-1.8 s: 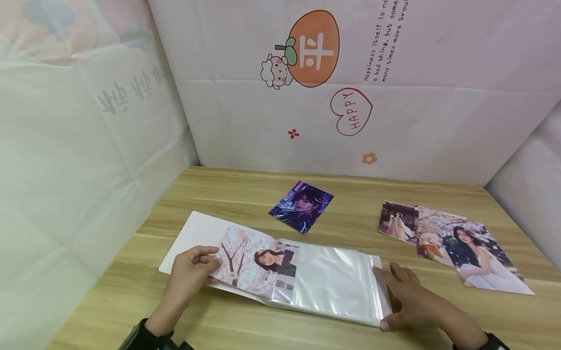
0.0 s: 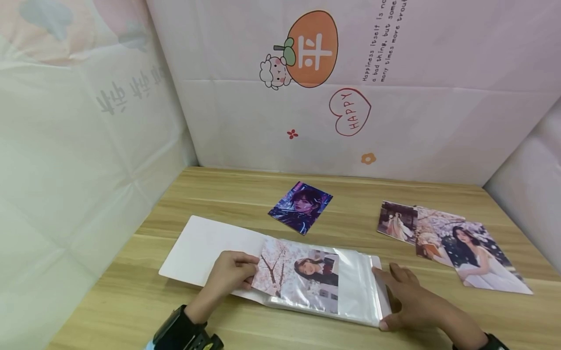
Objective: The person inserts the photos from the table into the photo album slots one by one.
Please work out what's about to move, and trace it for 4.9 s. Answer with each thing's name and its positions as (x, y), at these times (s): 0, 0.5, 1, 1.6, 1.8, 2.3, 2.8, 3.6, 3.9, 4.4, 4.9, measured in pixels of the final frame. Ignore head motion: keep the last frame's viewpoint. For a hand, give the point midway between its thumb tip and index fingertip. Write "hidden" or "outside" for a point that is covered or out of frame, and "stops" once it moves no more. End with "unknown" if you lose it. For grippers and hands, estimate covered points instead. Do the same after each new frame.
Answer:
photo of uniformed girl under cherry blossoms: (297, 275) (309, 277) (317, 280) (322, 279) (322, 280) (322, 280) (318, 284) (319, 274) (315, 263) (305, 249) (296, 240)
left hand: (263, 266) (274, 271) (278, 274) (284, 276) (284, 275) (305, 305) (297, 306) (295, 292) (290, 286) (283, 281) (281, 277)

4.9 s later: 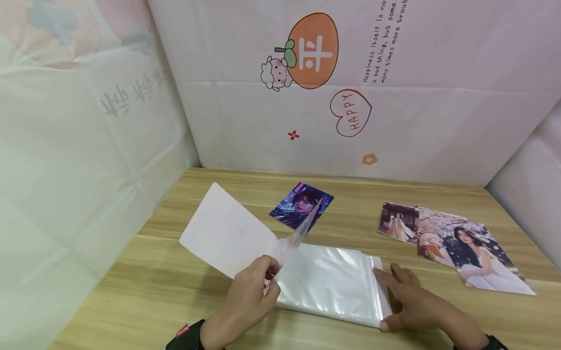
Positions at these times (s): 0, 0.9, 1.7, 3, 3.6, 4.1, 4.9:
photo of uniformed girl under cherry blossoms: (296, 240) (264, 236) (240, 245) (232, 263) hidden hidden hidden
left hand: (281, 277) (260, 261) (213, 240) (202, 272) (210, 290) (215, 282) (213, 285)

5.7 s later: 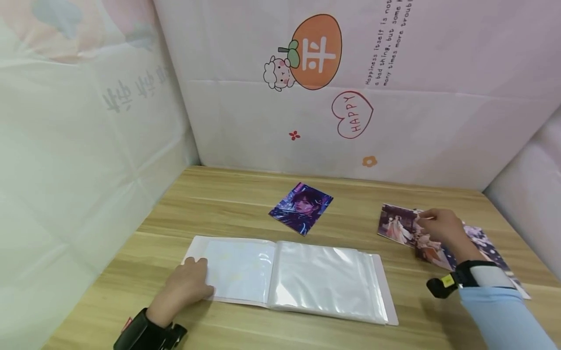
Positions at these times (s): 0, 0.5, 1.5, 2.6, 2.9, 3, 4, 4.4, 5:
small photo of figures in traditional robes: (399, 225) (398, 225) (398, 225) (383, 217) (368, 223) (364, 225) (331, 253) (313, 269) (304, 280)
right hand: (424, 219) (422, 224) (419, 230) (406, 218) (390, 223) (385, 225) (348, 244) (324, 252) (314, 260)

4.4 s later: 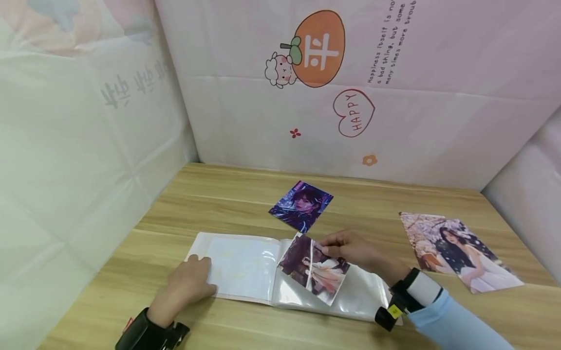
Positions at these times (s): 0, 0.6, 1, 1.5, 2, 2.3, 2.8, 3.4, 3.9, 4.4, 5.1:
small photo of figures in traditional robes: (314, 268) (305, 279) (302, 282) (295, 284) (291, 283) (291, 284) (292, 279) (292, 279) (288, 275) (282, 273) (265, 271)
right hand: (325, 250) (315, 259) (314, 262) (306, 264) (306, 256) (311, 258) (311, 292) (311, 292) (311, 288) (306, 286) (286, 282)

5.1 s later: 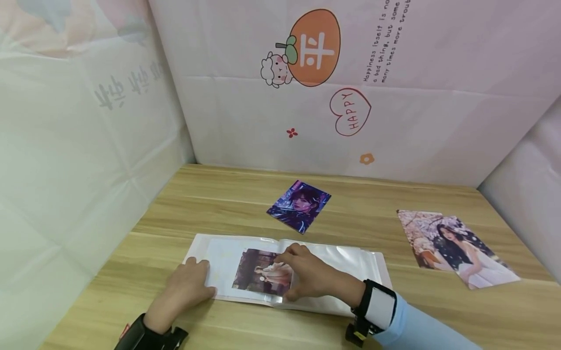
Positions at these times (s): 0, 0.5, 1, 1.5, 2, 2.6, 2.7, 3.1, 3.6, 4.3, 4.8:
small photo of figures in traditional robes: (264, 272) (251, 272) (243, 271) (240, 271) (241, 270) stops
left hand: (215, 284) (215, 283) (216, 282) (217, 283) (216, 284) (216, 284) (216, 284) (216, 284) (217, 285) (253, 245) (299, 227)
right hand: (285, 283) (274, 278) (265, 276) (260, 276) (265, 275) (299, 286) (306, 286) (336, 286) (342, 285) stops

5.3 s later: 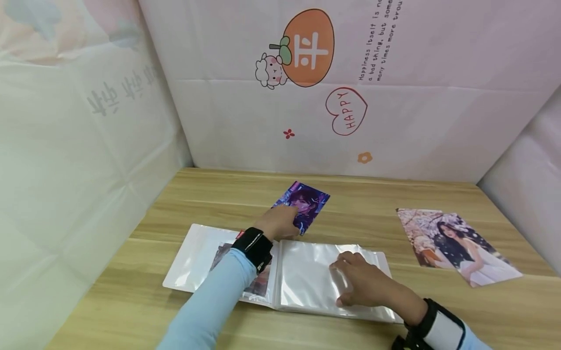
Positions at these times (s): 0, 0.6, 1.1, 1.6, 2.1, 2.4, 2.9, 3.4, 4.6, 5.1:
purple neon portrait photo: (298, 208) (299, 207) (301, 208) (303, 211) (300, 212) (302, 214) (304, 200) (314, 197) (315, 225) (315, 228)
left hand: (304, 228) (306, 233) (304, 225) (290, 218) (284, 212) (282, 213) (285, 209) (293, 214) (291, 245) (291, 250)
right hand: (340, 286) (340, 286) (340, 286) (340, 287) (340, 287) (340, 287) (340, 287) (340, 286) (348, 258) (350, 257)

